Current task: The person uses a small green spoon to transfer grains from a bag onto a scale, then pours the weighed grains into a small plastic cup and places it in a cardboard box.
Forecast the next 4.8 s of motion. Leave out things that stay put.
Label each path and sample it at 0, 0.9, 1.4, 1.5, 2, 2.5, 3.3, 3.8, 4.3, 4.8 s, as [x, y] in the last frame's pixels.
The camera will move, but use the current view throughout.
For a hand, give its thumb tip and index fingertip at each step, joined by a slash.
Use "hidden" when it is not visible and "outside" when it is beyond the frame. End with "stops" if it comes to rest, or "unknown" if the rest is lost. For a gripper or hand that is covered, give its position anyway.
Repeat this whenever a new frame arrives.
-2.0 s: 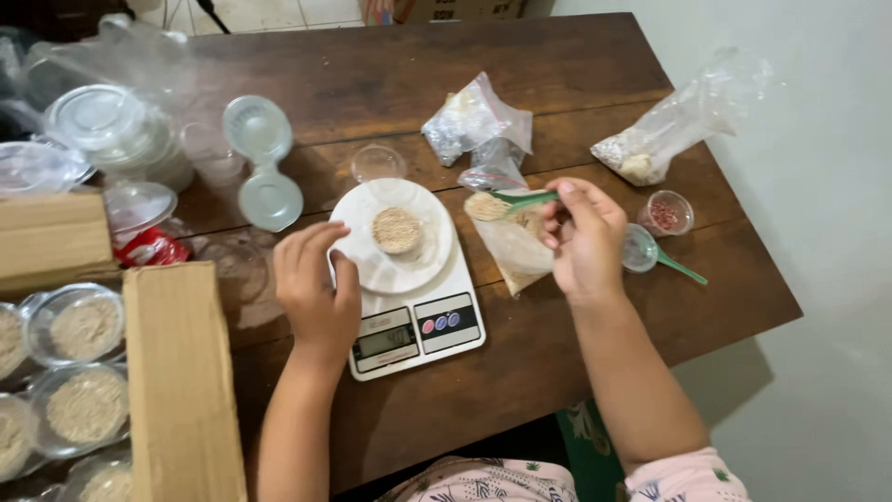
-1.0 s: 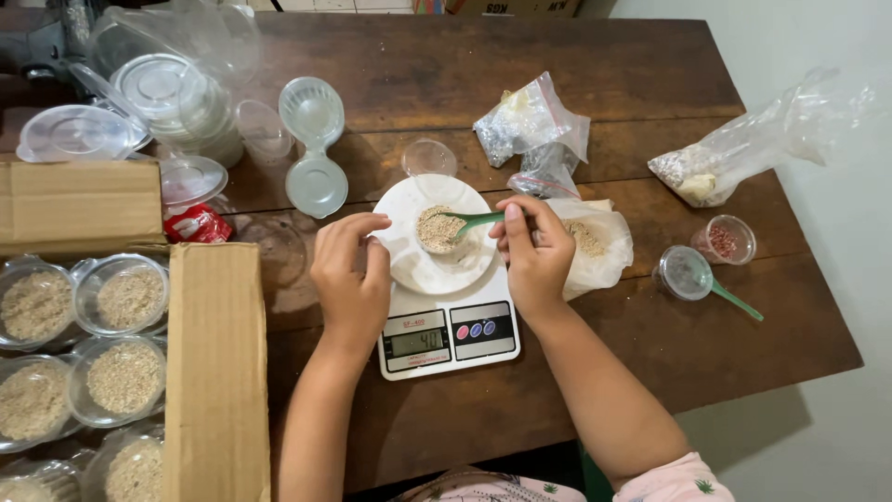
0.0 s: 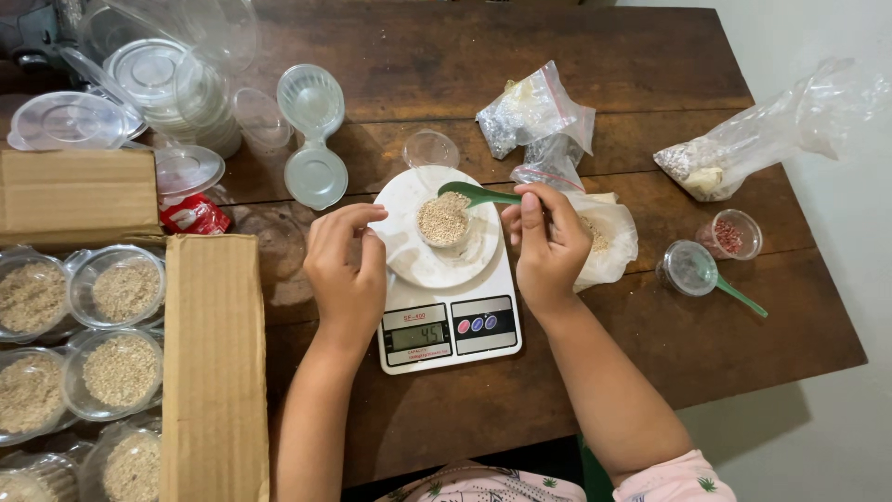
small dark green spoon: [485, 195] [477, 210] [479, 205] [476, 211] [472, 227] [454, 217] [465, 226] [473, 208] [458, 217] [584, 176]
left hand: [366, 233]/[386, 218] [367, 232]/[387, 218] [369, 232]/[389, 219] [369, 233]/[389, 220] [367, 232]/[387, 220] [369, 234]/[391, 222] [372, 234]/[392, 221] [373, 235]/[392, 222] [387, 238]/[404, 223] [379, 235]/[399, 220]
right hand: [530, 194]/[515, 191] [525, 203]/[510, 202] [527, 210]/[508, 210] [519, 215]/[499, 217] [508, 230]/[490, 238] [498, 229]/[476, 236] [503, 230]/[486, 238] [514, 219]/[491, 227] [494, 230]/[476, 235] [653, 199]/[633, 198]

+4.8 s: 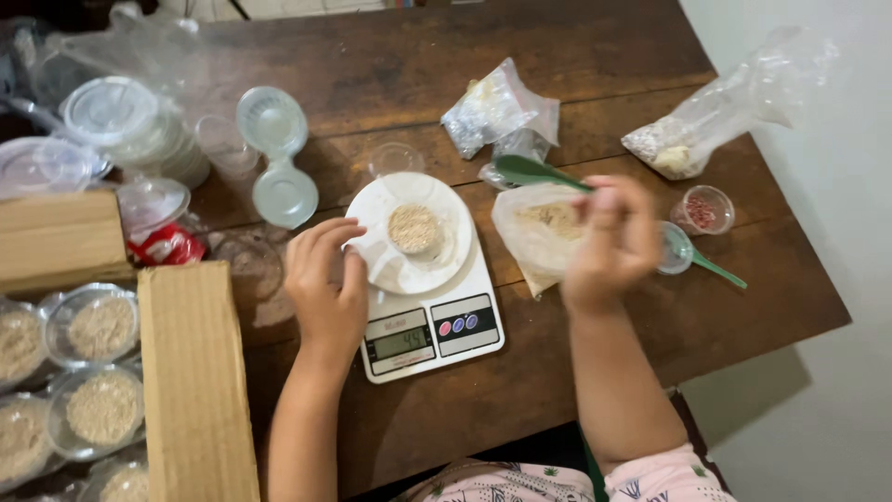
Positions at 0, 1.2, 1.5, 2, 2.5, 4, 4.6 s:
small dark green spoon: [541, 173] [559, 225] [563, 236] stops
small round clear plastic lid: [394, 163] [394, 163] [394, 163] [400, 171] [407, 224] [411, 231] [414, 232]
left hand: [348, 250]/[365, 234] [394, 263]/[388, 231] [415, 261]/[399, 240] [410, 254]/[393, 241] [410, 253]/[386, 238] [416, 259]/[399, 220] [417, 253]/[394, 220]
right hand: [605, 189]/[588, 191] [553, 219]/[550, 200] [414, 163]/[418, 131] [414, 174]/[410, 157] [421, 237]/[417, 236] [411, 258]/[431, 249] [429, 208]/[431, 194]

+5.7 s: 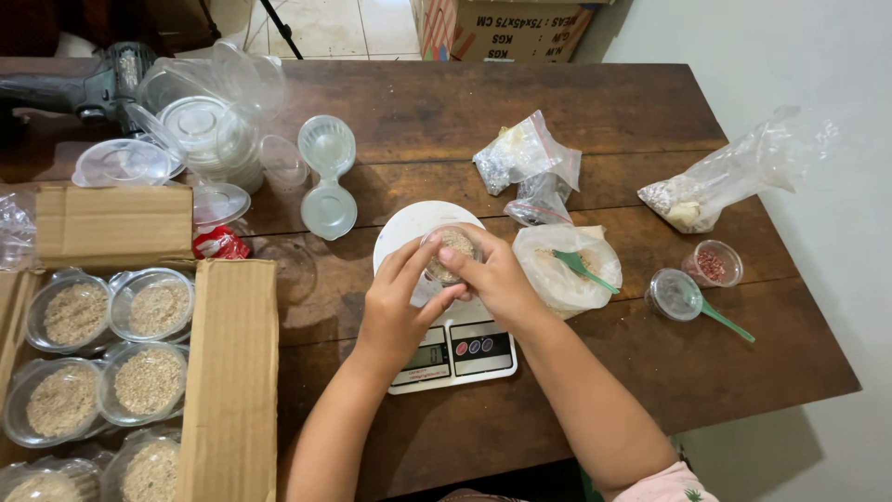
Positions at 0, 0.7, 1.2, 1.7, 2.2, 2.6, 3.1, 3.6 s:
small clear plastic cup of grains: [452, 257] [451, 257] [449, 256] [439, 270] [442, 284] [437, 278] [428, 271] [435, 254]
small round clear plastic lid: [453, 252] [451, 253] [449, 252] [439, 265] [442, 279] [437, 274] [428, 267] [434, 249]
left hand: [459, 286]/[437, 238] [446, 279]/[437, 239] [456, 295]/[435, 236] [418, 261]/[414, 243] [430, 262]/[424, 259] [416, 254]/[419, 261] [405, 248]/[406, 253] [401, 250]/[409, 234]
right hand: [439, 248]/[432, 234] [428, 281]/[429, 231] [443, 272]/[432, 223] [438, 276]/[421, 233] [439, 244]/[423, 244] [449, 243]/[421, 243] [434, 272]/[424, 229] [436, 285]/[447, 218]

